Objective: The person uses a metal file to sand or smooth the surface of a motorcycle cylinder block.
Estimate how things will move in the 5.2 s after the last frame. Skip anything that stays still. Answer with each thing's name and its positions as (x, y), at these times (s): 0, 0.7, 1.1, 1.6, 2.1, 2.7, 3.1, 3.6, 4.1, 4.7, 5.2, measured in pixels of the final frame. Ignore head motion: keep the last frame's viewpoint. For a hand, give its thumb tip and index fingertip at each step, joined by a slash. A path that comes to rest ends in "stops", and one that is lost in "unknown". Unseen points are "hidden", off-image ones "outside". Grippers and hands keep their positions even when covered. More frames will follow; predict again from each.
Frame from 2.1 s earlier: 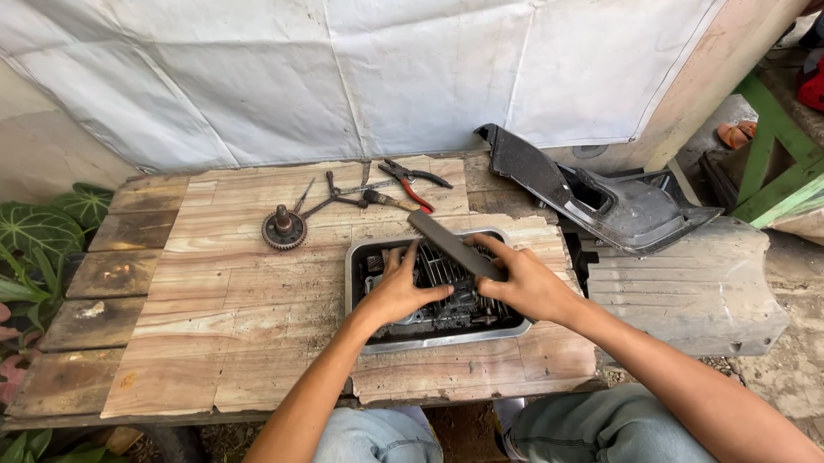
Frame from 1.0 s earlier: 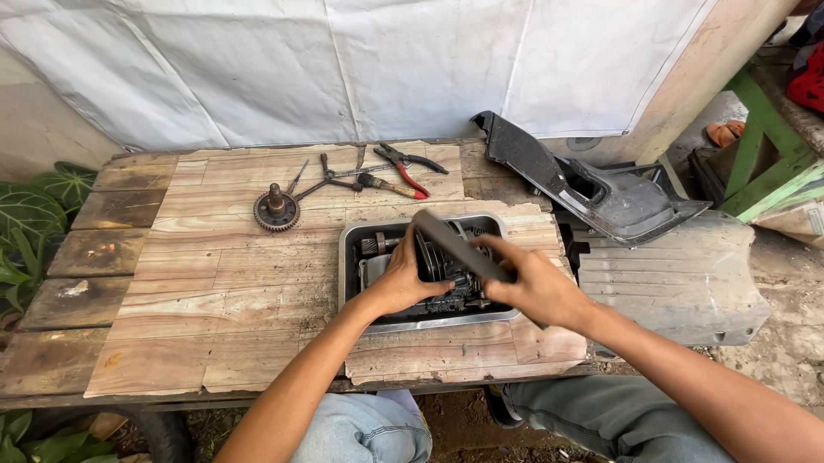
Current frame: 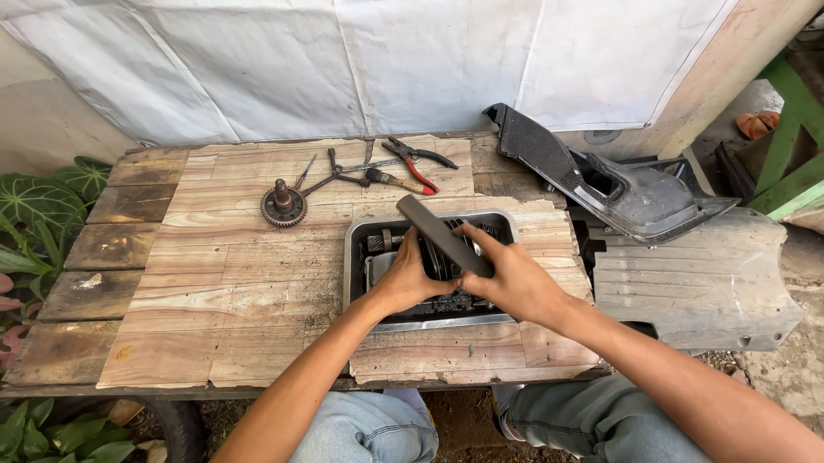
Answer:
flat metal file: (453, 244) (455, 245) (470, 230) (468, 238) (482, 220) (470, 231) (478, 225) (474, 223) (465, 236) (482, 218) (468, 231)
left hand: (457, 290)/(420, 216) (457, 289)/(412, 216) (458, 290)/(412, 216) (458, 288)/(411, 215) (458, 284)/(415, 214) (458, 285)/(414, 216) (461, 279)/(415, 214) (455, 282)/(417, 214) (456, 300)/(418, 216) (453, 269)/(414, 210) (452, 268)/(413, 211)
right hand: (466, 280)/(462, 226) (468, 279)/(464, 227) (482, 264)/(478, 214) (486, 274)/(472, 226) (491, 250)/(490, 207) (485, 265)/(479, 219) (493, 255)/(491, 211) (489, 262)/(486, 216) (486, 280)/(476, 228) (492, 254)/(492, 205) (486, 272)/(477, 219)

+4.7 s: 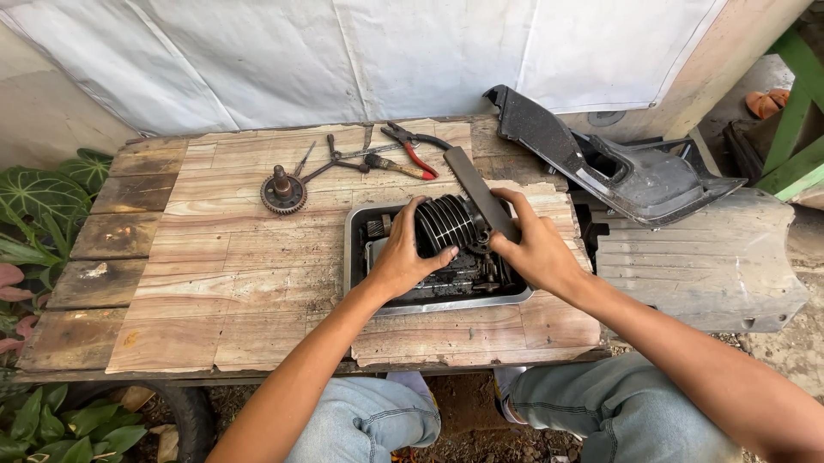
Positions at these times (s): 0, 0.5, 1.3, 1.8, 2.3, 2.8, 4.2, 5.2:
flat metal file: (487, 202) (472, 215) (461, 231) (458, 237) (462, 235) (460, 234) (456, 237) (466, 227)
left hand: (458, 254)/(418, 195) (457, 253)/(417, 196) (456, 279)/(413, 196) stops
right hand: (498, 238)/(497, 189) (491, 256)/(482, 203) (486, 272)/(467, 215) (482, 275)/(464, 225) (489, 271)/(469, 217) (485, 276)/(465, 220) (481, 279)/(460, 226) (486, 265)/(471, 211)

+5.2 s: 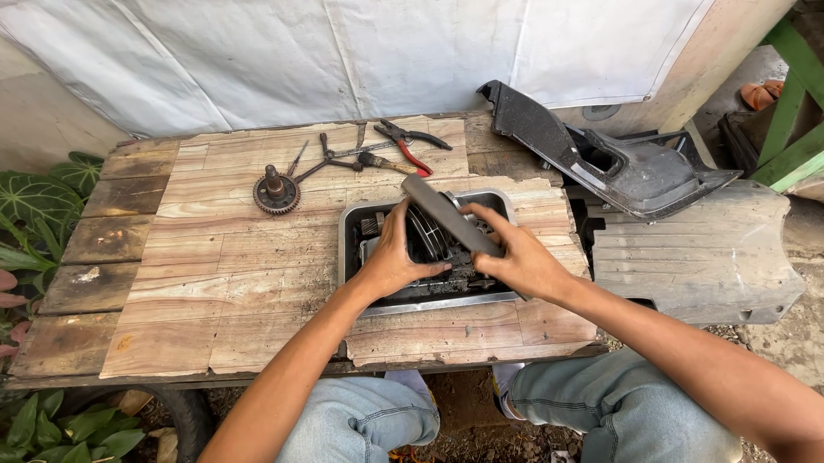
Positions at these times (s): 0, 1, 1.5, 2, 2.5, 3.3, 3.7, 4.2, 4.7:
flat metal file: (458, 225) (453, 234) (453, 237) (453, 238) (470, 206) (465, 220) (483, 195) (482, 195) (477, 199)
right hand: (479, 263)/(464, 209) (476, 275)/(454, 220) (480, 276)/(457, 221) (476, 278)/(458, 221) (490, 251)/(478, 192) (486, 259)/(470, 205) (496, 231)/(492, 180) (500, 232)/(490, 183) (493, 236)/(483, 187)

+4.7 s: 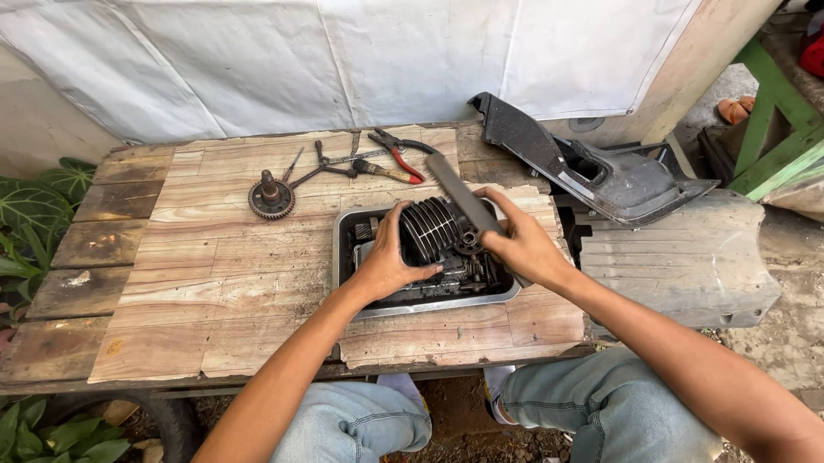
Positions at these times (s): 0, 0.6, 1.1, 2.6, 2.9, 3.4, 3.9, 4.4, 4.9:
flat metal file: (471, 205) (463, 213) (480, 195) (450, 222) (449, 223) (455, 217) stops
left hand: (443, 274)/(403, 200) (437, 250)/(402, 201) (448, 246)/(395, 200) (447, 247)/(396, 202) (447, 247)/(402, 202) (448, 248)/(402, 203) (450, 257)/(395, 198) (447, 266)/(395, 196) (449, 260)/(398, 200)
right hand: (486, 240)/(476, 193) (482, 250)/(465, 200) (491, 228)/(487, 182) (467, 257)/(457, 207) (467, 254)/(459, 204) stops

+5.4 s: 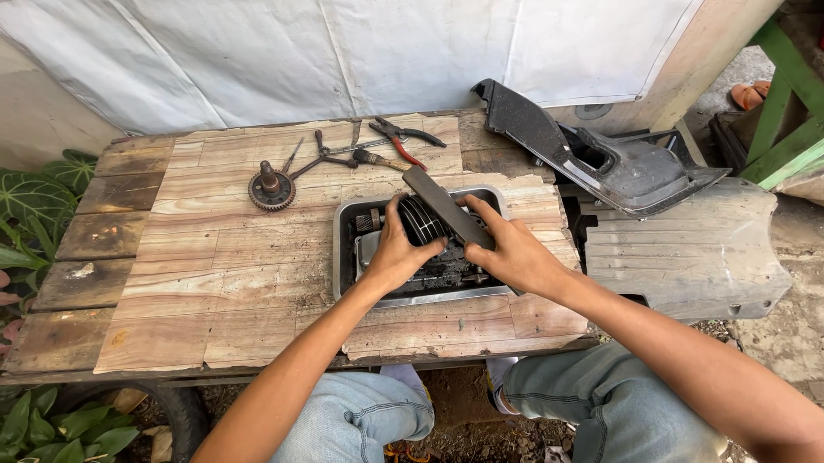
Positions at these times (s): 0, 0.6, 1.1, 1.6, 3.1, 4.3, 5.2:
right hand: (471, 251)/(462, 198) (467, 238)/(461, 192) (464, 241)/(457, 194) (466, 243)/(459, 198) (471, 242)/(465, 194) (463, 241)/(455, 193) (473, 235)/(463, 190)

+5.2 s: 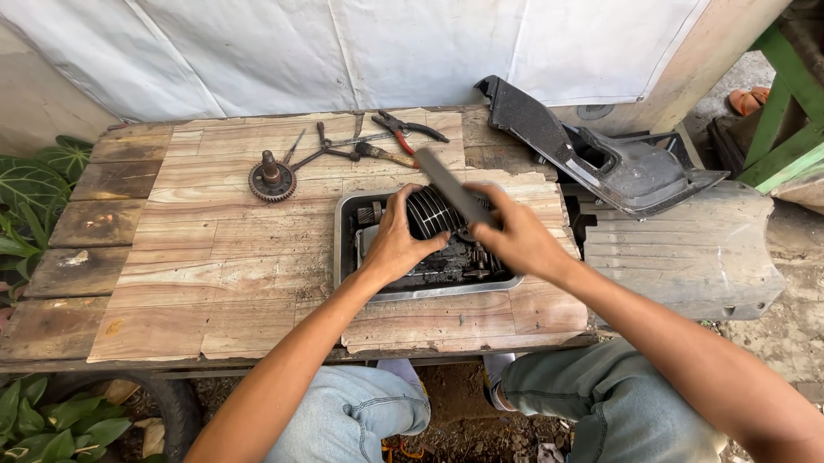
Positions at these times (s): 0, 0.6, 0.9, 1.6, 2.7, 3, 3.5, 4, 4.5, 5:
flat metal file: (461, 197) (460, 194) (458, 197) (471, 188) (481, 181) (453, 205) (462, 195) stops
right hand: (476, 231)/(467, 186) (478, 230)/(467, 185) (475, 230)/(467, 187) (481, 220)/(479, 176) (490, 216)/(491, 171) (471, 243)/(463, 193) (477, 233)/(473, 184) stops

